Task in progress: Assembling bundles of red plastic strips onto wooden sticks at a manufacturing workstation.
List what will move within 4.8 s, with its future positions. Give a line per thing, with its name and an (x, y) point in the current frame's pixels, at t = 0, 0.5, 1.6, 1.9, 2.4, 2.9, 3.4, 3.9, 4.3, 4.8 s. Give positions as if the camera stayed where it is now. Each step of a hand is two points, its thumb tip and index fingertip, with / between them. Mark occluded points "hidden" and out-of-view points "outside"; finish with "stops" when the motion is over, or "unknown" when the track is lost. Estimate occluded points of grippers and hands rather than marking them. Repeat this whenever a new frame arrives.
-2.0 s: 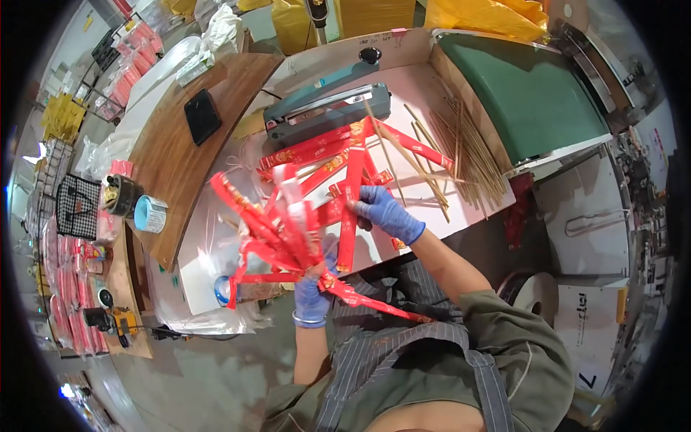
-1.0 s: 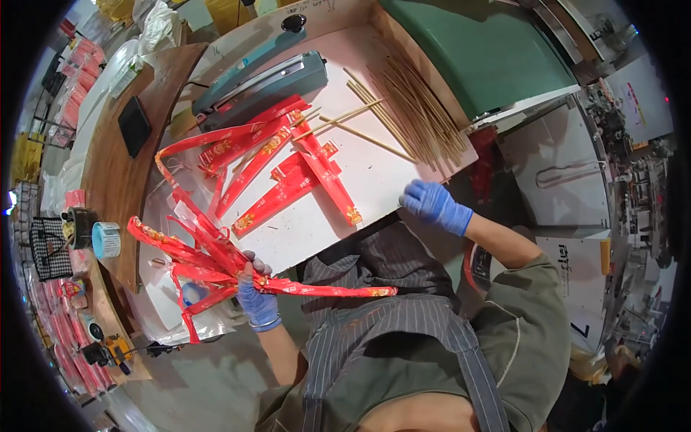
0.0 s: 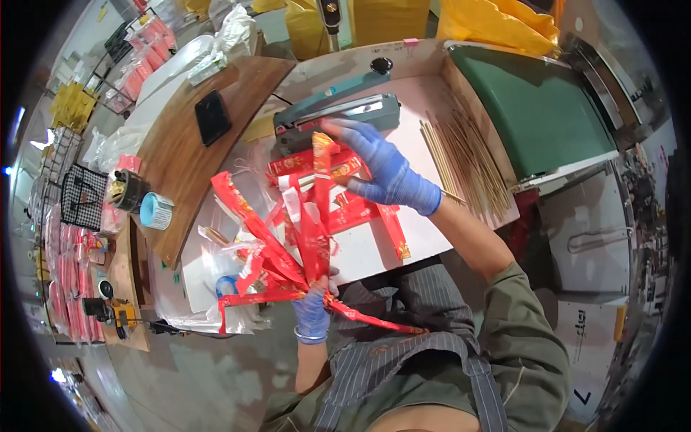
bunch of red plastic wrappers: (283, 248) (265, 269) (296, 246) (300, 247) (317, 241) (309, 244) (307, 236) (296, 247) (272, 252) (257, 264)
red chopstick packet: (322, 200) (306, 234) (334, 241) (334, 226) hidden hidden hidden hidden hidden hidden
pair of wooden chopsticks: hidden hidden (317, 177) (451, 84) (393, 180) (440, 141) (392, 183) (477, 158) (455, 218) hidden
pair of wooden chopsticks: hidden hidden hidden hidden hidden hidden (358, 173) (462, 112) (447, 154) (429, 148)
left hand: (323, 274)/(322, 267) (307, 286)/(301, 281) (349, 294)/(350, 269) (345, 286)/(349, 272) (349, 277)/(342, 263) (351, 272)/(352, 267) (354, 274)/(351, 265) (331, 280)/(329, 275) (309, 279)/(311, 274) (302, 287)/(303, 274)
right hand: (349, 172)/(338, 129) (303, 171)/(307, 165) (328, 181)/(317, 173) (442, 50)/(438, 46) (367, 160)/(368, 166) (362, 204)/(372, 185) (367, 188)/(375, 188) (496, 109)/(492, 116) (476, 167)/(477, 175) (393, 161)/(390, 151)

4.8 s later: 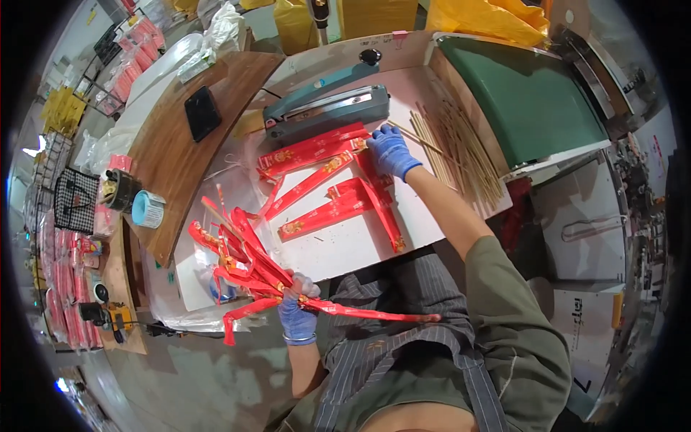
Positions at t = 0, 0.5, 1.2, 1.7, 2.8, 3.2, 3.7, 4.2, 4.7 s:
bunch of red plastic wrappers: (246, 259) (254, 257) (299, 234) (282, 246) (281, 238) (282, 237) (284, 248) (273, 269) (279, 240)
red chopstick packet: (379, 203) (379, 203) (361, 207) (329, 223) (311, 233) (317, 234) (322, 243) (325, 259) hidden
red chopstick packet: hidden hidden hidden hidden (337, 145) (337, 145) (337, 145) (333, 127) (318, 184)
pair of wooden chopsticks: hidden hidden hidden hidden (305, 175) (313, 175) (443, 126) hidden hidden
left hand: (292, 281)/(293, 267) (301, 273)/(299, 267) (359, 276)/(345, 255) (340, 291)/(335, 278) (299, 287)/(324, 261) (303, 287)/(329, 265) (303, 290)/(322, 289) (306, 313)/(325, 313) (341, 278)/(333, 261)
right hand: (381, 152)/(378, 142) (412, 193)/(421, 180) (358, 249)/(358, 242) (315, 154)/(308, 163) (314, 166)/(317, 174) (316, 155)/(317, 165) (456, 142)/(452, 144) (344, 108)/(340, 123) (333, 215)/(324, 215)

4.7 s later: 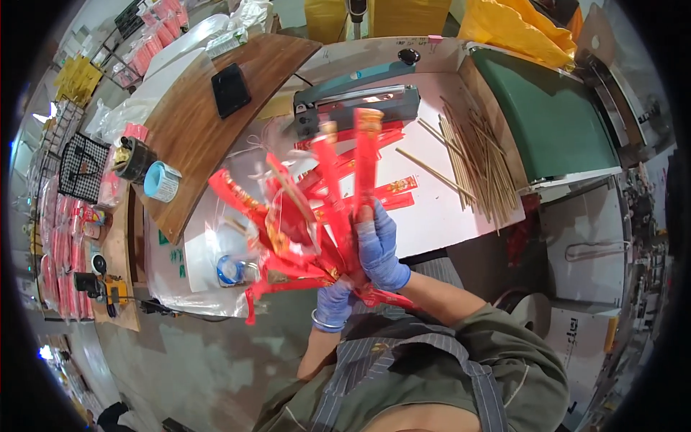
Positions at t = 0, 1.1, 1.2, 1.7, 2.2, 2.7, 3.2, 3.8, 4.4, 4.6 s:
bunch of red plastic wrappers: (300, 229) (300, 237) (300, 235) (256, 254) (253, 265) (281, 243) (285, 231) (278, 231) (280, 233) (268, 242)
red chopstick packet: (365, 173) (375, 216) (377, 213) (293, 224) (281, 233) (313, 215) hidden hidden hidden hidden
pair of red chopstick packets: (391, 195) (391, 195) (391, 195) (391, 195) (358, 212) (361, 208) (341, 199) (347, 194) (356, 203) (333, 211)
pair of wooden chopsticks: hidden (381, 147) (379, 149) (471, 126) hidden hidden hidden hidden hidden hidden
pair of wooden chopsticks: hidden hidden hidden hidden hidden hidden hidden (363, 151) (400, 158) (429, 152)
left hand: (360, 272)/(352, 256) (360, 279)/(341, 258) (362, 278)/(341, 255) (304, 279)/(312, 276) (298, 284)/(306, 281) (302, 284)/(334, 259) (337, 271)/(341, 282) (331, 271)/(340, 266) (334, 275)/(338, 269) (319, 277)/(326, 274)
right hand: (364, 207)/(354, 207) (379, 144)/(387, 154) (379, 141)/(387, 151) (495, 153)/(492, 152) (376, 209)/(368, 201) (370, 207)/(356, 207) (385, 143)/(380, 126) (369, 193)/(371, 191) (418, 123)/(412, 130) (448, 107)/(446, 117)

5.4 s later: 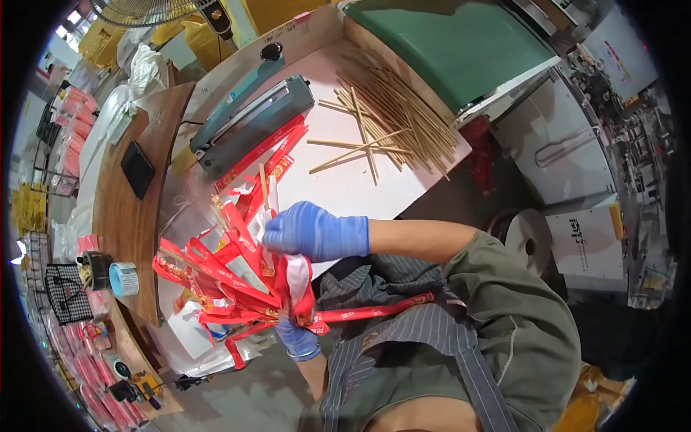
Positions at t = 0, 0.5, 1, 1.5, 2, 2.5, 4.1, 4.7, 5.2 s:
bunch of red plastic wrappers: (232, 275) (248, 273) (247, 270) (248, 274) (247, 277) (234, 268) (240, 297) (248, 273) (247, 267)
pair of red chopstick packets: (283, 265) (299, 255) (287, 255) (287, 258) hidden hidden hidden hidden hidden
handful of red chopstick packets: (265, 157) (265, 157) (265, 157) (265, 157) (265, 157) (265, 157) (246, 174) (263, 227) (268, 233)
pair of wooden chopsticks: (362, 146) (362, 146) (362, 146) (356, 153) (387, 147) (378, 129) hidden hidden hidden
pair of wooden chopsticks: (265, 189) (292, 181) (368, 62) hidden hidden hidden hidden hidden hidden
single wooden chopstick: (356, 147) (356, 147) (356, 147) (354, 144) (384, 145) hidden hidden hidden hidden
left hand: (285, 304)/(289, 290) (297, 296)/(299, 290) (290, 302)/(294, 298) (289, 299)/(288, 293) (288, 299)/(291, 288) (292, 303)/(302, 281) (288, 297)/(284, 285) (323, 278)/(322, 286) (301, 287)/(304, 275)
right hand: (286, 247)/(283, 239) (289, 174)/(292, 182) (386, 78)/(386, 76) (391, 149)/(388, 144) (409, 162)/(404, 169) (315, 293)/(313, 280) (278, 204)/(274, 200) (247, 189)/(255, 186) (298, 276)/(291, 267)

